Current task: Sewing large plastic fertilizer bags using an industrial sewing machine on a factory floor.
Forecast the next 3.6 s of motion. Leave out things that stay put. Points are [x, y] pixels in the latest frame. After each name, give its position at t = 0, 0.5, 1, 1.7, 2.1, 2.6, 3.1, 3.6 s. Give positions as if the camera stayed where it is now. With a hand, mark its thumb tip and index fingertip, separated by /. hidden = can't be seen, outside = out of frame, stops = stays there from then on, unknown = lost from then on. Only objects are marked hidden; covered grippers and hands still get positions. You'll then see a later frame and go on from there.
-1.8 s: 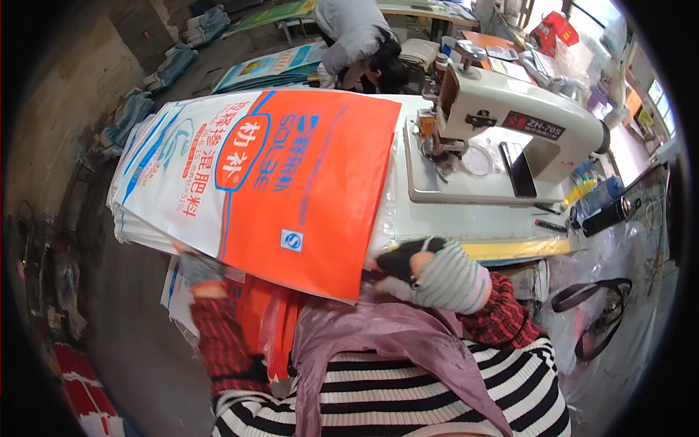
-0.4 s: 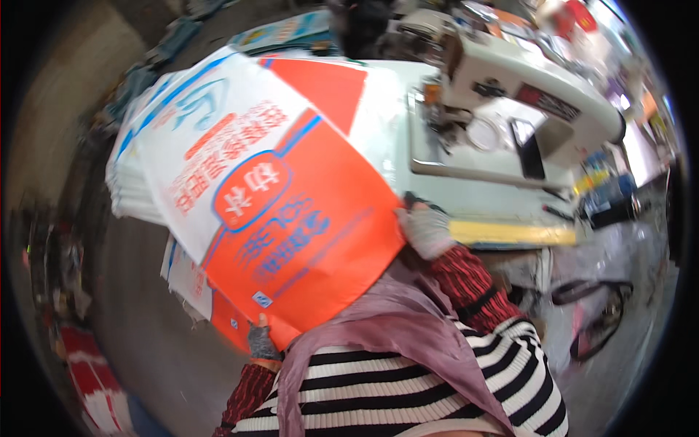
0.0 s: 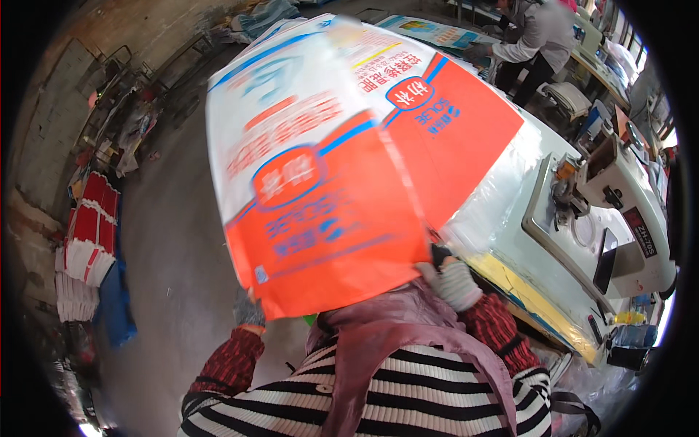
orange and white fertilizer bag: [306, 180] [279, 235] [296, 219] [295, 209] stops
orange and white fertilizer bag: [421, 109] [421, 109] [421, 109] [421, 109] [412, 106] [406, 110] [398, 133] [391, 139]
left hand: [256, 290]/[249, 288] [270, 322]/[262, 321] [294, 297]/[284, 297] [502, 191]/[493, 171] [493, 172]/[486, 174] [468, 154]/[455, 158] [376, 186]/[370, 185] [358, 192]/[352, 195]
right hand: [420, 274]/[436, 271] [370, 241]/[376, 252] [383, 240]/[381, 244] [442, 268]/[438, 263] [509, 185]/[505, 187] [508, 218]/[513, 205] [507, 214]/[511, 208] [503, 204]/[507, 198]

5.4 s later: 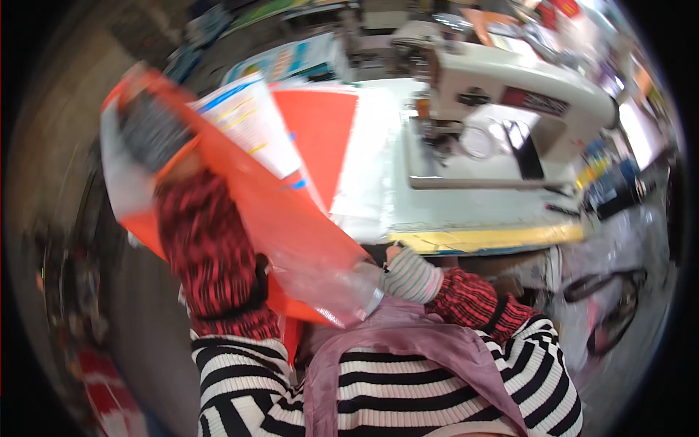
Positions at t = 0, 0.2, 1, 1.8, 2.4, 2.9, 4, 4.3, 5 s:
orange and white fertilizer bag: [251, 180] [330, 151] [346, 125] [348, 157] [344, 154] [345, 142] [361, 160] [368, 124] [355, 147]
left hand: [183, 87]/[195, 96] [374, 90]/[372, 95] [355, 156]/[350, 155] [408, 279]/[401, 247] [383, 263]/[383, 254] [386, 272]/[393, 262] [434, 296]/[430, 294] [412, 299]/[407, 297] [441, 288]/[441, 283]
right hand: [388, 267]/[380, 259] [423, 286]/[420, 279] [436, 203]/[437, 204] [433, 222]/[435, 219] [430, 226]/[431, 226] [431, 229]/[431, 227] [423, 225]/[425, 227] [431, 201]/[432, 197] [429, 203]/[428, 203]

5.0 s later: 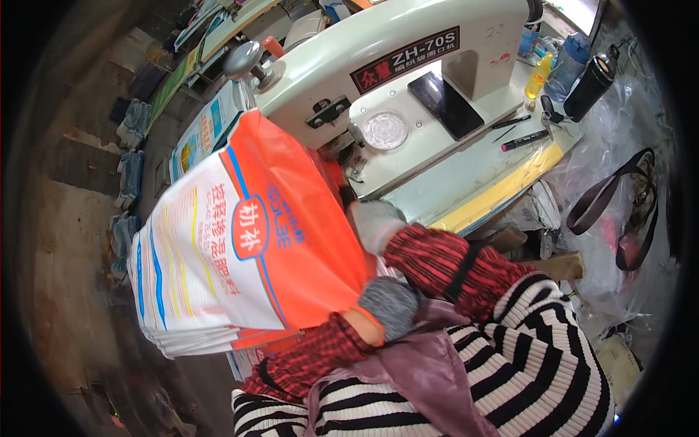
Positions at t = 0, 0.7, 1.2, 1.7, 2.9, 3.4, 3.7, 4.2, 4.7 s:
orange and white fertilizer bag: [257, 224] [249, 230] [246, 231] [247, 218] [250, 205] [220, 186] [212, 203] [193, 229] [201, 259]
left hand: [408, 310]/[407, 302] [397, 303]/[398, 293] [338, 265]/[330, 256] [358, 257]/[348, 247] [387, 268]/[384, 266] [351, 211]/[349, 205] [349, 266]/[340, 255] [112, 263]/[111, 256] [198, 327]/[205, 319]
right hand: [362, 224]/[363, 222] [360, 219]/[362, 220] [371, 295]/[366, 283] [377, 290]/[379, 269] [371, 233]/[378, 226] [343, 215]/[350, 205] [333, 206]/[331, 193] [368, 219]/[361, 202] [314, 325]/[325, 294]

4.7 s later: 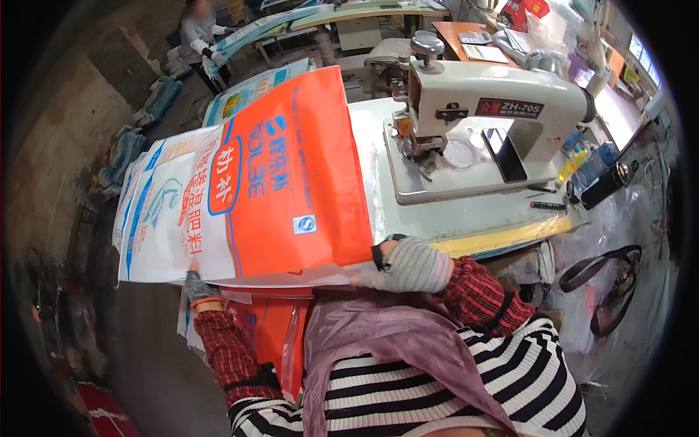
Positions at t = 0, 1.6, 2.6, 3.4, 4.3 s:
orange and white fertilizer bag: [246, 186] [223, 255] [199, 315] [232, 329] [210, 329]
left hand: [187, 260]/[197, 257] [257, 359]/[263, 351] [266, 407]/[269, 406] [287, 379]/[282, 379] [356, 202]/[345, 196]
right hand: [364, 277]/[375, 255] [362, 199]/[355, 202] [320, 293]/[316, 282] [290, 280]/[293, 279] [367, 280]/[368, 281]

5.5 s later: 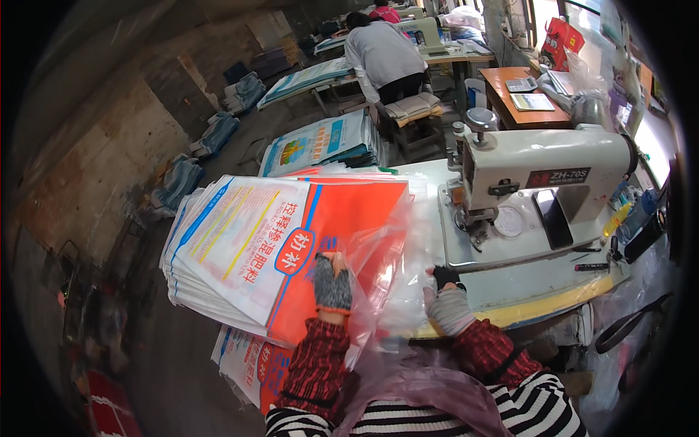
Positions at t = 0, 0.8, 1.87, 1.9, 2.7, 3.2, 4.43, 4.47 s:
orange and white fertilizer bag: [295, 249] [302, 282] [277, 306] [277, 305] [268, 315] [358, 261] [407, 271] [406, 275]
left hand: [341, 255]/[340, 262] [286, 338]/[284, 340] [313, 401]/[308, 393] [328, 401]/[321, 393] [190, 377]/[204, 372] [371, 133]/[354, 129] [442, 184]/[434, 182] [437, 190]/[431, 187]
right hand: [430, 289]/[433, 280] [441, 248]/[454, 226] [367, 290]/[359, 283] [361, 300]/[352, 293] [404, 330]/[388, 318] [427, 345]/[428, 329] [470, 372]/[466, 359] [469, 373]/[466, 361]

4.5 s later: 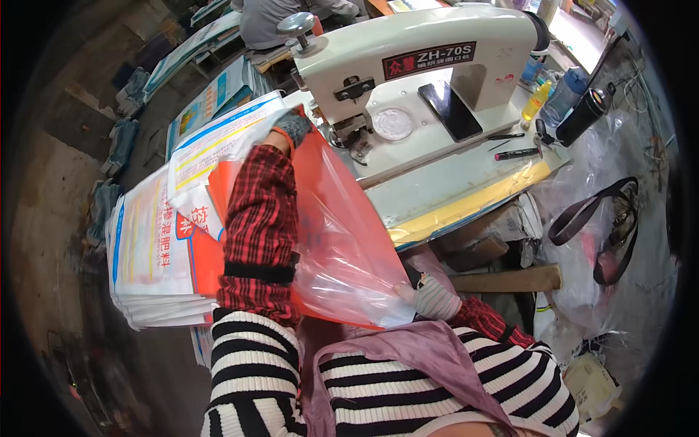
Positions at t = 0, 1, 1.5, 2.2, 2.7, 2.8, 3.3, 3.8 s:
orange and white fertilizer bag: [300, 213] [267, 186] [253, 198] [251, 195] [256, 211] [262, 199] [263, 180] [265, 177]
left hand: [309, 114]/[304, 113] [241, 286]/[241, 276] [360, 302]/[364, 277] [324, 300]/[320, 284] [362, 327]/[361, 323] [371, 336]/[372, 332] [391, 294]/[386, 293] [381, 293]/[375, 293]
right hand: [411, 298]/[401, 286] [370, 201]/[370, 198] [370, 228]/[372, 225] [369, 230]/[372, 227] [360, 224]/[364, 223] [364, 226]/[368, 225] [350, 220]/[357, 215] [357, 203]/[358, 203]

